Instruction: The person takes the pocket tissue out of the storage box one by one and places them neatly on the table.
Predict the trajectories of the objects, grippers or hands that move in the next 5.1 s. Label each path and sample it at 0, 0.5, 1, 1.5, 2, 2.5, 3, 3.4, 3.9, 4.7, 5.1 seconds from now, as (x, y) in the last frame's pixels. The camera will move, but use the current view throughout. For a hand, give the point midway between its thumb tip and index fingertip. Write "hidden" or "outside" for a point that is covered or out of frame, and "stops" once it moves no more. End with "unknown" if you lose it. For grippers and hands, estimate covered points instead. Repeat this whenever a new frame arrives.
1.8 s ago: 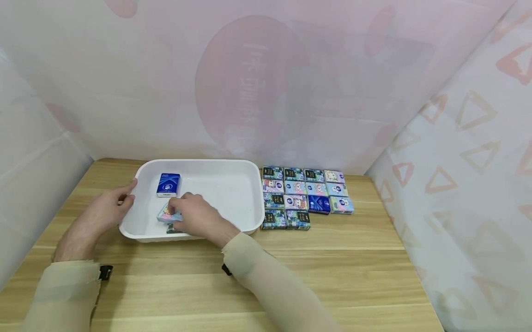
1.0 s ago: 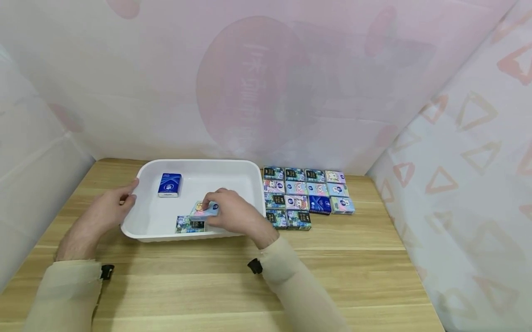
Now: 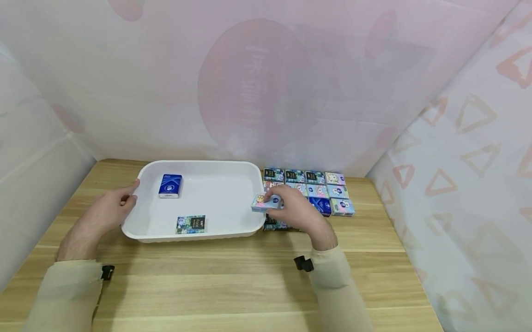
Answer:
light blue cartoon tissue pack: (268, 202) (295, 204) (314, 212) (326, 217) (323, 220) stops
right hand: (259, 208) (287, 210) (306, 215) (319, 219) (316, 224) (314, 224) (303, 208) (276, 200) (240, 202) (198, 215) (186, 225)

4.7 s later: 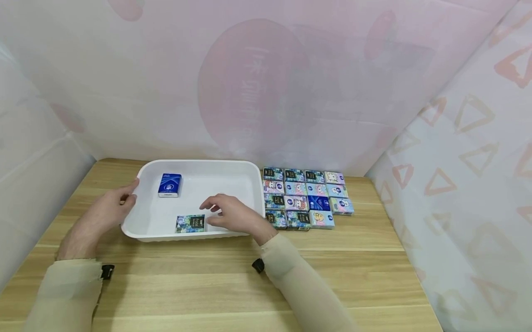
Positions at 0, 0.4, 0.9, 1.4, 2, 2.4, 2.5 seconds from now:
dark green floral tissue pack: (190, 223) (190, 223) (191, 223) (198, 217) (214, 211) (237, 204) (241, 203)
right hand: (198, 214) (185, 225) (185, 227) (193, 219) (208, 213) (232, 206) (234, 206)

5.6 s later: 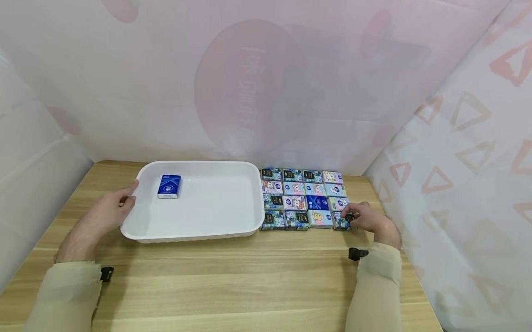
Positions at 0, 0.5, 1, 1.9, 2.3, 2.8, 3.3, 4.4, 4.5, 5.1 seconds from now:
right hand: (340, 222) (325, 197) (296, 187) (235, 198) (210, 200) (180, 203) (161, 201) (151, 202) (152, 202) (162, 200)

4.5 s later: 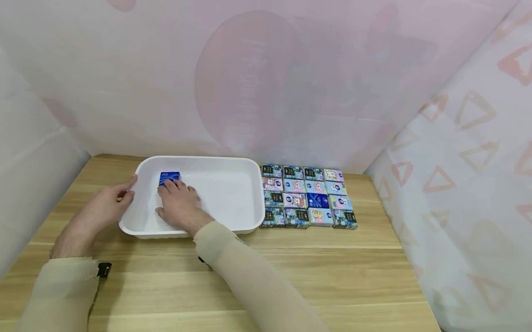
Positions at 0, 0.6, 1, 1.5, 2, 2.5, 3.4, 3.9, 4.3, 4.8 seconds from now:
dark blue tissue pack: (169, 181) (173, 188) (174, 189) (177, 192) (180, 195) (191, 195) (233, 203) (256, 213) (271, 222) (274, 236)
right hand: (151, 197) (161, 195) (163, 192) (164, 195) (175, 198) (184, 197) (223, 205) (245, 214) (262, 223) (267, 240)

